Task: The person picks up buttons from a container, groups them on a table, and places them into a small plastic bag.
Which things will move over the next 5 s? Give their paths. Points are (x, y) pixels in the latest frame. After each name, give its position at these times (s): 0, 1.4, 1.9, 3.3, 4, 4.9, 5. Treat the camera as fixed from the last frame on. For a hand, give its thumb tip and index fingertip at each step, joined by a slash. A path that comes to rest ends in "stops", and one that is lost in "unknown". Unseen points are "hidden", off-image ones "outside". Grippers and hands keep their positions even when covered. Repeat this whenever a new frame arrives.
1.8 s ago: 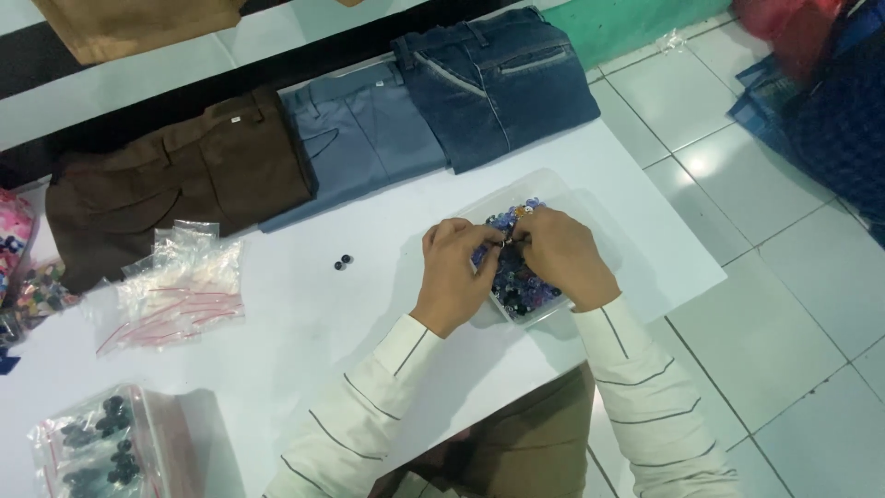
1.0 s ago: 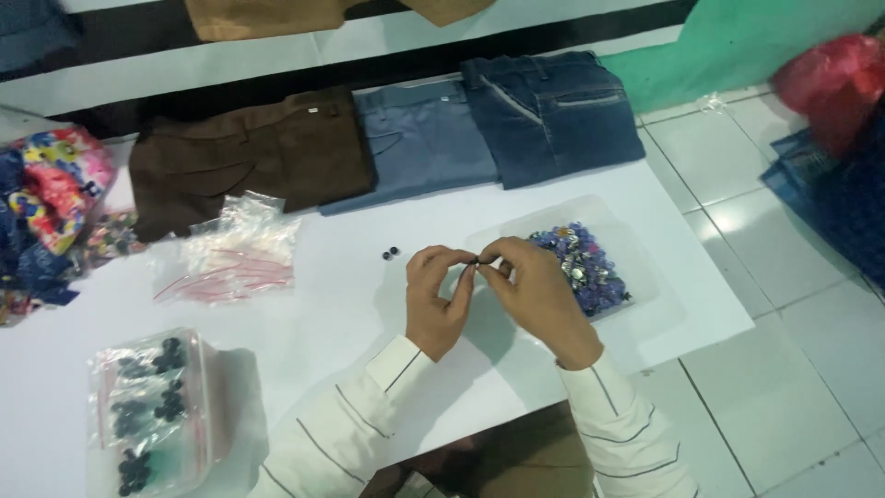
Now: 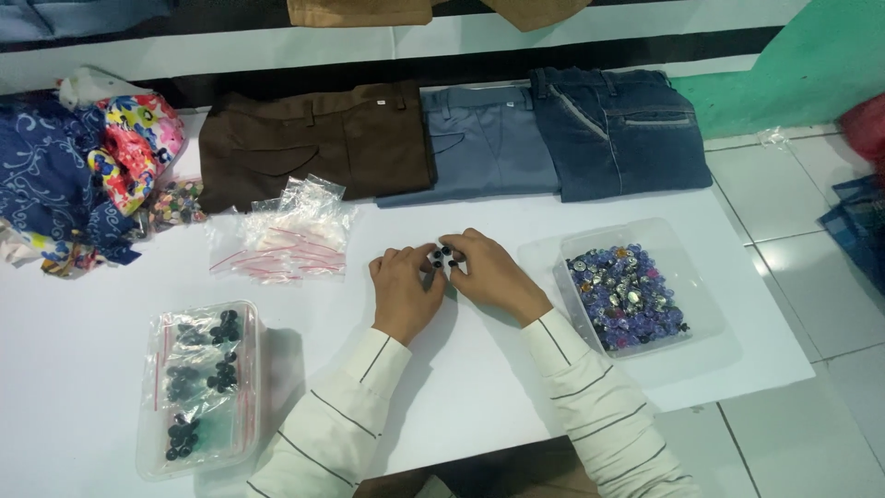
left hand: (438, 273)/(432, 251) (618, 294)/(647, 286) (598, 282)/(621, 272) stops
right hand: (457, 269)/(442, 242) (683, 300)/(685, 327) (686, 248)/(641, 249) (676, 268)/(654, 248) (644, 275)/(631, 247) (660, 282)/(636, 273) (682, 273)/(658, 263)

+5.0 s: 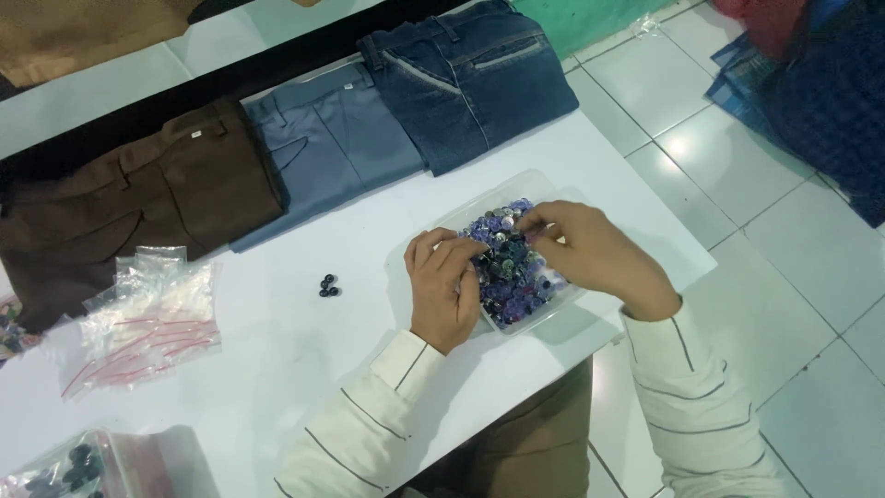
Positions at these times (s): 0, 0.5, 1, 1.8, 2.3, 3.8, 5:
left hand: (466, 267)/(487, 252) (463, 268)/(484, 251) (457, 267)/(470, 228) (460, 267)/(477, 231) (476, 268)/(488, 249) (491, 266)/(493, 254) (476, 272)/(481, 258)
right hand: (541, 234)/(522, 225) (528, 267)/(542, 276) (501, 254)/(490, 234) (530, 299)/(523, 289) (528, 250)/(515, 232) (545, 288)/(540, 276) (494, 276)/(509, 274)

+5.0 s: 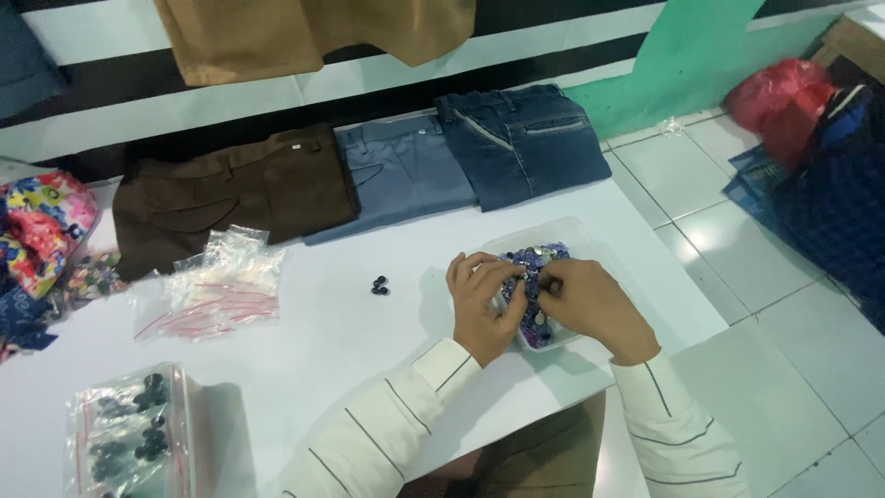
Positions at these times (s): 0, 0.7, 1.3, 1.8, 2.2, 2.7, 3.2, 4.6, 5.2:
small cluster of black buttons: (379, 284) (379, 284) (379, 284) (379, 284) (380, 290) (383, 298) stops
black button: (524, 274) (443, 284) (378, 307) (373, 304) (380, 304) (382, 307) hidden hidden hidden
black button: hidden (457, 281) (384, 309) (387, 305) (387, 303) (391, 305) hidden hidden hidden
left hand: (522, 282)/(527, 271) (443, 292)/(446, 280) (377, 317)/(377, 309) (376, 309)/(372, 295) (372, 312)/(371, 294) (372, 315)/(371, 291) (373, 317)/(376, 292) (483, 317)/(505, 292) (507, 312)/(520, 288)
right hand: (534, 292)/(545, 294) (458, 292)/(449, 282) (387, 314)/(385, 308) (387, 312)/(384, 296) (386, 311)/(385, 293) (407, 298)/(393, 273) (409, 306)/(388, 293) (524, 290)/(518, 284) (528, 270)/(520, 254)

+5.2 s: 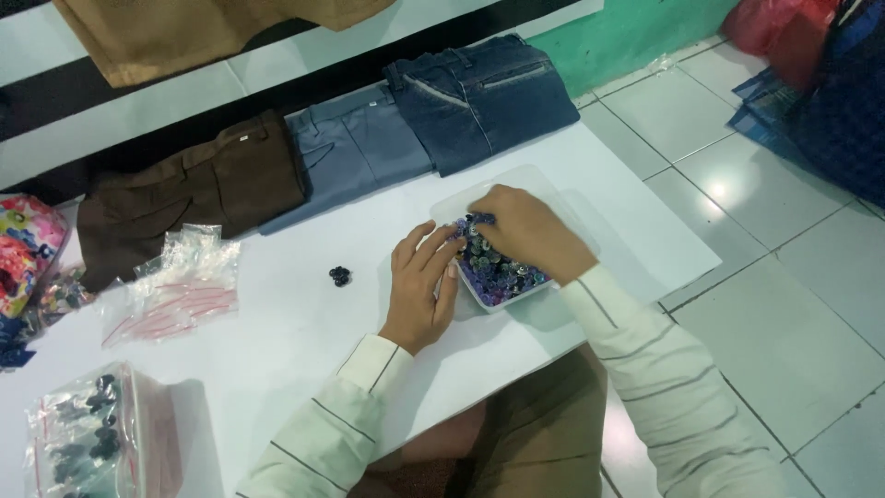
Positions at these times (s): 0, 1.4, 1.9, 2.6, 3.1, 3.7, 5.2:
left hand: (450, 267)/(465, 241) (442, 265)/(458, 248) (444, 264)/(460, 247) (444, 265)/(458, 252) (449, 256)/(458, 256) (499, 229)/(499, 235) (464, 229)/(467, 217)
right hand: (479, 223)/(472, 208) (484, 243)/(474, 230) (504, 213)/(498, 205) (487, 248)/(484, 231) (524, 223)/(515, 210) (552, 203)/(532, 171) (511, 234)/(507, 222)

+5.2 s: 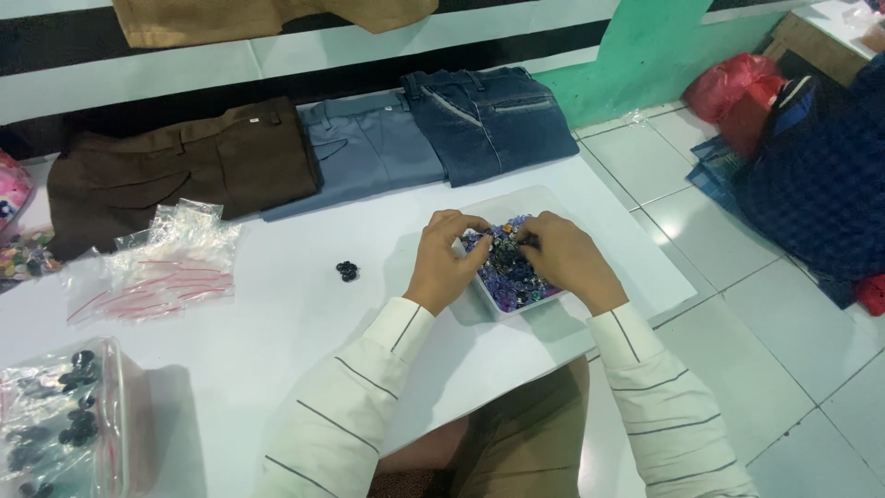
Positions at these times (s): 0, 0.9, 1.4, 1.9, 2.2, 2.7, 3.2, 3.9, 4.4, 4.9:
black button: (489, 232) (369, 267) (346, 293) (349, 292) (346, 292) (347, 294) hidden hidden hidden hidden
black button: (520, 242) (377, 264) (350, 291) (352, 291) (351, 290) (353, 291) hidden hidden hidden hidden
left hand: (486, 238)/(489, 228) (369, 272)/(371, 260) (342, 305)/(348, 295) (346, 300)/(338, 283) (345, 302)/(341, 286) (348, 301)/(339, 279) (349, 303)/(332, 268) (212, 253)/(173, 242) (218, 260)/(202, 262) (209, 263)/(197, 266)
right hand: (524, 248)/(520, 237) (382, 270)/(373, 259) (351, 298)/(349, 291) (353, 296)/(349, 277) (355, 295)/(349, 281) (356, 294)/(348, 269) (353, 299)/(352, 257) (345, 284)/(352, 254) (351, 282)/(354, 260) (353, 281)/(355, 261)

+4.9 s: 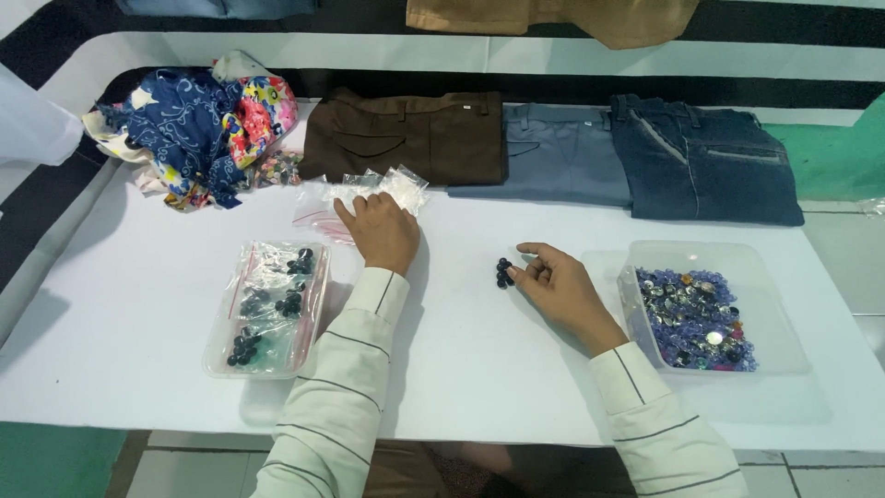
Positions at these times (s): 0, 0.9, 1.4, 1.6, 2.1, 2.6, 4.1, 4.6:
small clear zip bag: (387, 203) (511, 197) (518, 214) (517, 214) (511, 215) (508, 215) (495, 217) (499, 211)
left hand: (397, 213)/(388, 213) (498, 202)/(504, 205) (502, 227)/(510, 214) (501, 223)/(507, 210) (500, 220)/(503, 209) (504, 224)/(510, 224) (500, 231)/(496, 242) (503, 224)/(503, 230)
right hand: (513, 271)/(518, 254) (524, 208)/(532, 196) (534, 210)/(542, 197) (533, 213)/(540, 200) (527, 218)/(528, 205) (521, 220)/(518, 210) (508, 233)/(502, 214) (509, 222)/(505, 214)

